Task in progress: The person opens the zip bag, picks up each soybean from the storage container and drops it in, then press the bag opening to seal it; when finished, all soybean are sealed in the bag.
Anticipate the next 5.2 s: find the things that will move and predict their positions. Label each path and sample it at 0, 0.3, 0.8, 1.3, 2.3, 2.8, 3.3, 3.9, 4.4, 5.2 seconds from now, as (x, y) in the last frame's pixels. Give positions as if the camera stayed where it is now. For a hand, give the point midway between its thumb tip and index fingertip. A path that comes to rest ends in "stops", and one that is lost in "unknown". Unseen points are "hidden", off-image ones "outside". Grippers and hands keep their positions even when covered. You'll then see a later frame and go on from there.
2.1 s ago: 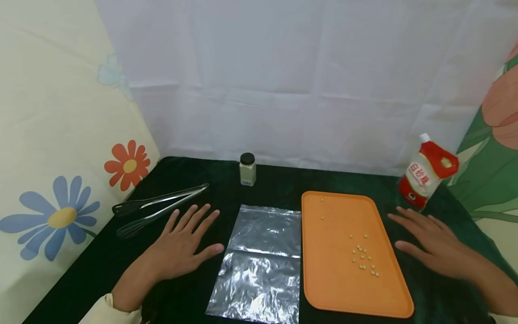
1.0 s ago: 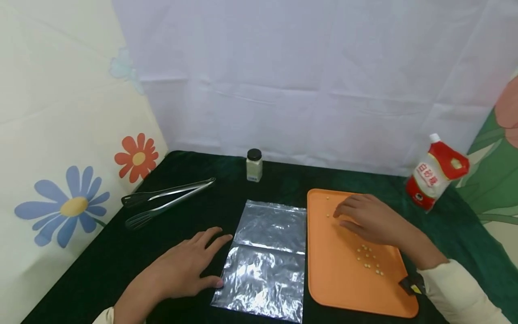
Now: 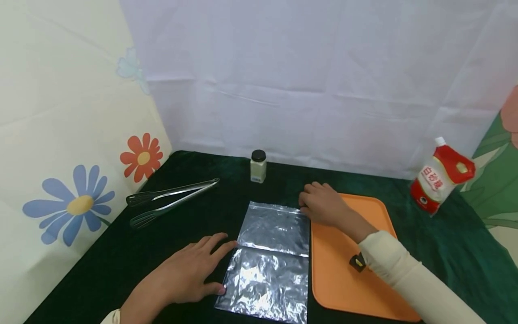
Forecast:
right hand: (285, 208) (283, 211) (283, 209) (282, 204) (288, 210) (286, 215) (281, 221) stops

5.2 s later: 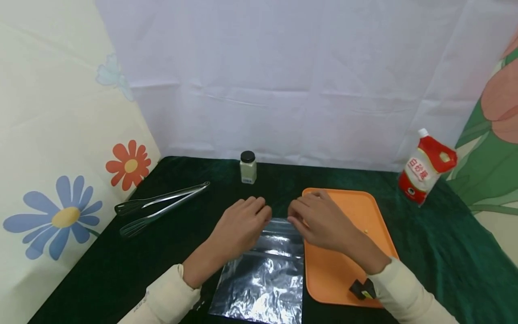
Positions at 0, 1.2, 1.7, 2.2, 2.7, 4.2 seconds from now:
clear plastic zip bag: (261, 265) (262, 267) (262, 267) (260, 267) (260, 266) (255, 256)
left hand: (250, 219) (259, 226) (260, 228) (259, 237) (260, 246) (241, 215)
right hand: (273, 219) (265, 221) (267, 220) (271, 213) (274, 208) (272, 212)

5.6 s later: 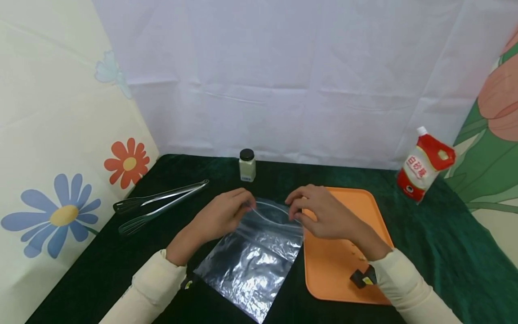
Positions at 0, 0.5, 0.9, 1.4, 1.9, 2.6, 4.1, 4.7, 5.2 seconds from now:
pale yellow soybean: hidden hidden hidden hidden (322, 211) (322, 211) (317, 200) (300, 201) (287, 209)
right hand: (277, 217) (276, 222) (274, 227) (271, 230) (299, 196) (308, 201) (300, 199) (285, 200) (272, 207)

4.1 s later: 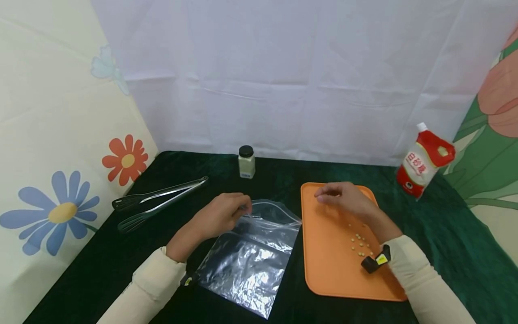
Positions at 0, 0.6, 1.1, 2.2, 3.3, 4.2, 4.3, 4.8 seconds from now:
pale yellow soybean: (316, 197) (300, 197) (286, 205) (284, 224) stops
right hand: (300, 196) (285, 197) (272, 204) (279, 194) (304, 183) (303, 187) stops

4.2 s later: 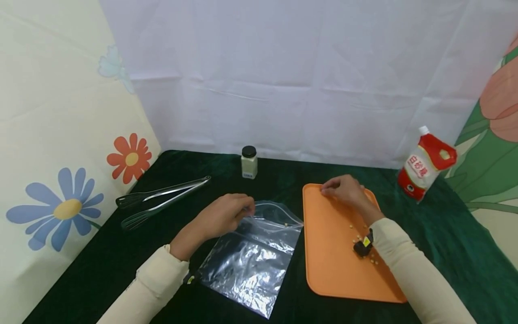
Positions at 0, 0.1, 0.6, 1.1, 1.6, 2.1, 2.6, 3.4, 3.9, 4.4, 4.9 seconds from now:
pale yellow soybean: (322, 191) (322, 191) (322, 191) (317, 182) (316, 182) (304, 190) (290, 204) (285, 225) stops
right hand: (305, 188) (305, 188) (305, 188) (301, 181) (300, 181) (288, 190) (275, 203) (279, 199) (317, 183) (336, 195) (348, 220)

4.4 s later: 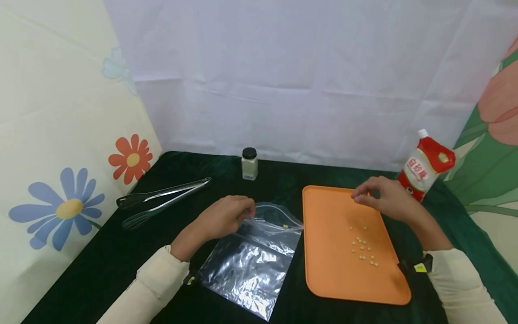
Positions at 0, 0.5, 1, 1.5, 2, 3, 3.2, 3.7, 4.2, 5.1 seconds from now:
pale yellow soybean: (365, 228) (365, 228) (363, 228) (357, 218) (340, 204) (281, 224) (281, 224) hidden hidden hidden
right hand: (335, 197) (347, 221) (344, 226) (339, 215) (324, 203) (275, 211) (274, 211) (279, 207) (297, 206) (329, 223)

